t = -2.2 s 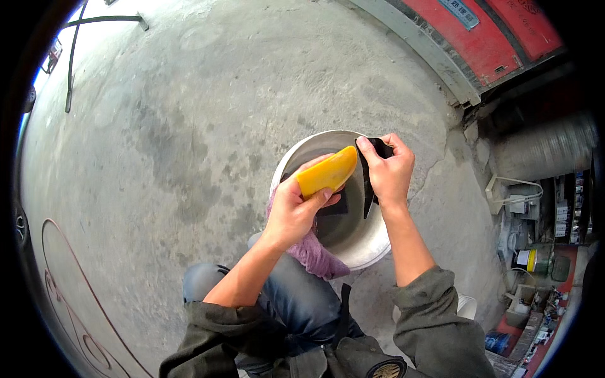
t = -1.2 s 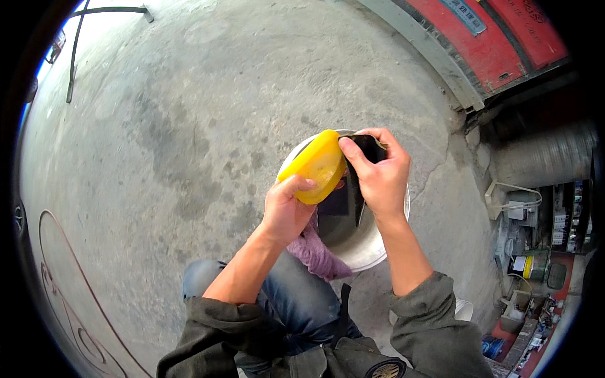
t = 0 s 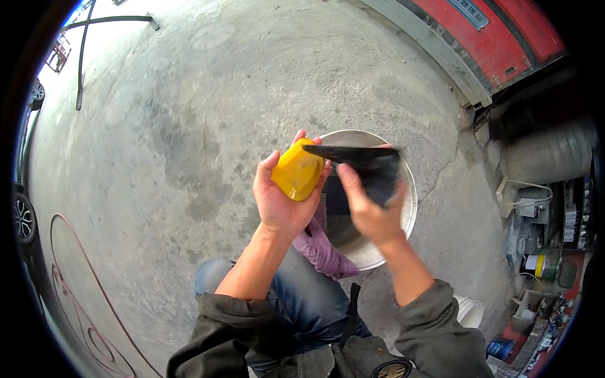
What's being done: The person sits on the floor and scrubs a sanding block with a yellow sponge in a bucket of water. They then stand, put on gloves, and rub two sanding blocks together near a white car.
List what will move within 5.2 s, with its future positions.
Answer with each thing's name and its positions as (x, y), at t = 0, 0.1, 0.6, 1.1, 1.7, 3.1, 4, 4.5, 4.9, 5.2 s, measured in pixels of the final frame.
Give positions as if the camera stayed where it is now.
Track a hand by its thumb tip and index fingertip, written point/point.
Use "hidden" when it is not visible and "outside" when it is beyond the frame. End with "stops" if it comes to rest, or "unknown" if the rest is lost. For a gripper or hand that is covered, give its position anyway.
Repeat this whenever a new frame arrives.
yellow plastic block: (298, 170) (295, 173) (287, 150) (273, 158) (271, 143) hidden (290, 154) (291, 145) (284, 151) (288, 153)
black sandpaper sheet: (367, 168) (315, 188) (272, 179) (281, 159) (278, 162) (288, 153) (264, 191) (277, 169) (280, 176) (281, 177)
left hand: (274, 152)/(305, 133) (278, 151)/(306, 134) (263, 146)/(286, 126) (265, 152)/(285, 127) (256, 152)/(283, 125) (275, 151)/(302, 134) (261, 142)/(292, 129) (264, 148)/(294, 127) (262, 150)/(291, 126) (267, 153)/(295, 129)
right hand: (344, 170)/(350, 150) (309, 185)/(313, 143) (261, 215)/(283, 163) (273, 177)/(290, 139) (265, 183)/(284, 144) (275, 174)/(297, 141) (252, 228)/(273, 172) (263, 199)/(291, 150) (264, 208)/(298, 162) (258, 209)/(300, 160)

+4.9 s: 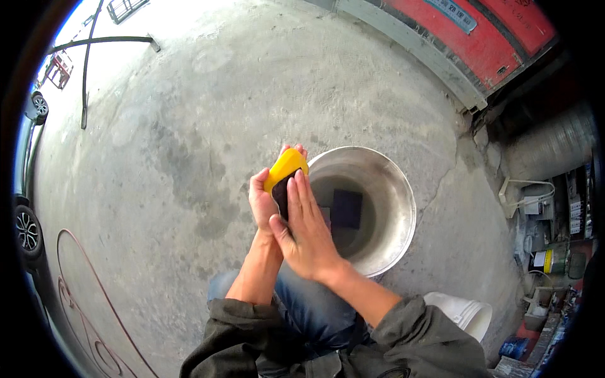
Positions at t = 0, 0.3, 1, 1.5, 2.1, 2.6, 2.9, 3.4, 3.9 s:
yellow plastic block: (285, 170) (289, 172) (297, 162) (311, 194) (341, 198) (300, 198) (268, 230) (284, 171) (293, 173)
black sandpaper sheet: (283, 194) (283, 195) (300, 197) (350, 212) (377, 169) (309, 180) (276, 217) (281, 197) (291, 203)
left hand: (266, 171)/(291, 146) (270, 173)/(294, 149) (282, 176)/(295, 155) (303, 162)/(312, 157) (342, 202)/(337, 184) (289, 175)/(320, 163) (254, 167)/(276, 150) (263, 173)/(282, 159) (276, 171)/(290, 158)
right hand: (269, 224)/(298, 180) (264, 225)/(300, 179) (280, 208)/(300, 168) (382, 211)/(357, 194) (398, 166)/(374, 153) (298, 189)/(305, 160) (262, 225)/(269, 183) (269, 207)/(280, 173) (282, 210)/(294, 177)

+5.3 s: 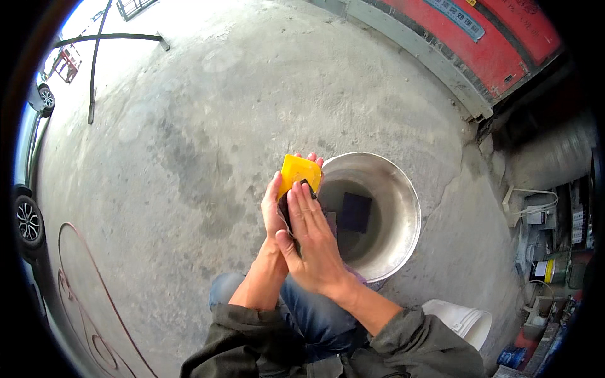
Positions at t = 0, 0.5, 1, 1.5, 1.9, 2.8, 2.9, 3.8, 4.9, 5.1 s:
yellow plastic block: (300, 176) (291, 169) (296, 172) (301, 175) (287, 174) (326, 189) (325, 187) (311, 194) (355, 182) (359, 182)
black sandpaper sheet: (289, 208) (294, 193) (300, 170) (297, 205) (371, 196) (360, 199) (365, 194) (351, 195) (409, 165) (413, 172)
left hand: (279, 172)/(303, 155) (282, 175)/(307, 157) (290, 178)/(314, 156) (279, 168)/(295, 152) (264, 164)/(288, 144) (305, 177)/(329, 169) (317, 181)/(329, 171) (298, 189)/(308, 183) (345, 181)/(348, 174) (350, 182)/(349, 175)
right hand: (280, 233)/(294, 190) (283, 207)/(305, 165) (292, 188)/(314, 150) (283, 231)/(291, 192) (379, 193)/(364, 191) (354, 191)/(345, 195) (364, 189)/(356, 192) (349, 201)/(352, 189) (412, 159)/(403, 160) (417, 165)/(410, 171)

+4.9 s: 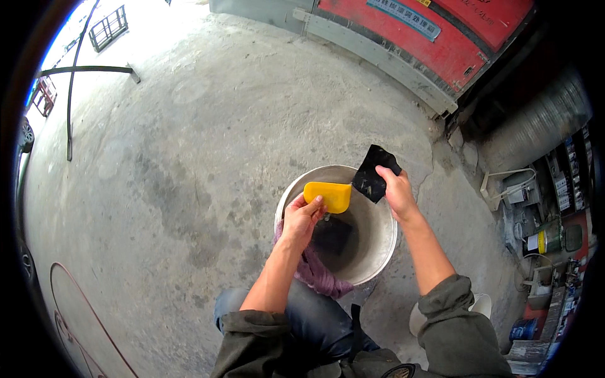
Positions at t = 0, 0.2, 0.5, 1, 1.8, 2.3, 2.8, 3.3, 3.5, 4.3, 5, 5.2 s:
yellow plastic block: (328, 197) (332, 196) (325, 194) (264, 180) (223, 270) (282, 250) (379, 210) (374, 203) (370, 199) (400, 204) (396, 255) (399, 245)
black sandpaper sheet: (375, 173) (380, 178) (369, 200) (356, 217) (339, 216) stops
purple cloth: (315, 271) (315, 271) (315, 271) (315, 271) (304, 265) (352, 224) (338, 228) (379, 231) (349, 230) (354, 233) (363, 249) (362, 252)
left hand: (319, 197)/(320, 190) (323, 197)/(322, 191) (320, 195)/(313, 189) (258, 178)/(245, 177) (219, 275)/(215, 270) (337, 259)/(329, 231) (388, 252)/(374, 211) (382, 230)/(369, 202) (387, 221)/(368, 197) (416, 256)/(408, 235) (404, 261)/(398, 259) (410, 253)/(406, 242)
right hand: (378, 167)/(370, 169) (384, 171)/(378, 178) (370, 194)/(368, 192) (353, 210)/(357, 200) (323, 272)/(328, 260) (369, 221)/(351, 212) (383, 174)/(362, 199) (397, 189)/(376, 193) (395, 181)/(380, 185) (398, 180)/(385, 203) (403, 217)/(387, 212) (397, 190)/(382, 199)

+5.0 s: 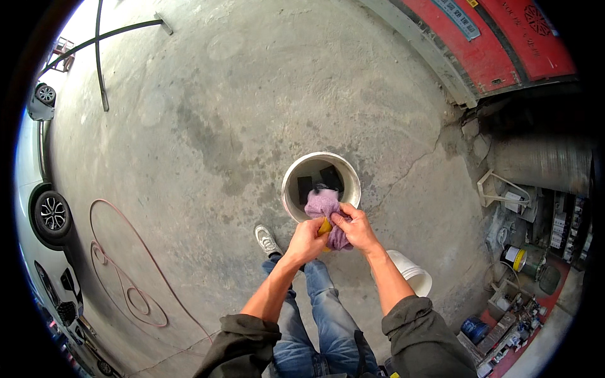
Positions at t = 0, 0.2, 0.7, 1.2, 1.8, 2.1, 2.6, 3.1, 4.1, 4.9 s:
yellow plastic block: (324, 230) (326, 227) (304, 204) (336, 254) (397, 374) outside outside outside hidden hidden
purple cloth: (327, 213) (328, 213) (330, 208) (323, 198) stops
left hand: (326, 234)/(325, 232) (328, 232)/(331, 226) (304, 211)/(300, 208) (316, 260)/(325, 258) (211, 287)/(209, 289) (272, 271)/(266, 262) (371, 334)/(373, 320) outside outside outside/(362, 372)
right hand: (332, 215)/(329, 207) (338, 198)/(332, 198) (336, 204)/(341, 204) (362, 237)/(328, 227) (430, 375)/(413, 358) outside outside outside outside outside

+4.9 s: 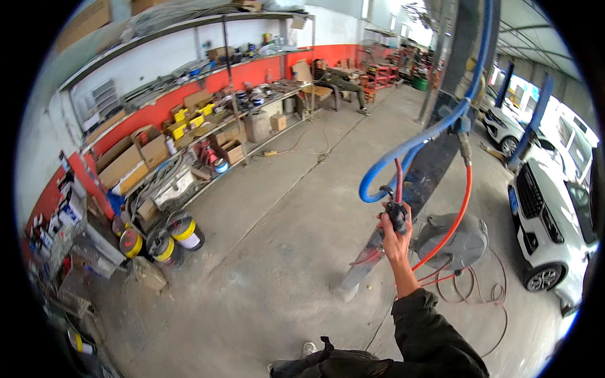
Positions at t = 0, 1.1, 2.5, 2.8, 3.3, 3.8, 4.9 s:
air blow gun with red nozzle: (396, 213) outside outside outside outside outside outside
left hand: (227, 363)/(233, 364) outside outside outside outside outside outside
right hand: (383, 214)/(390, 202) outside outside outside outside outside outside

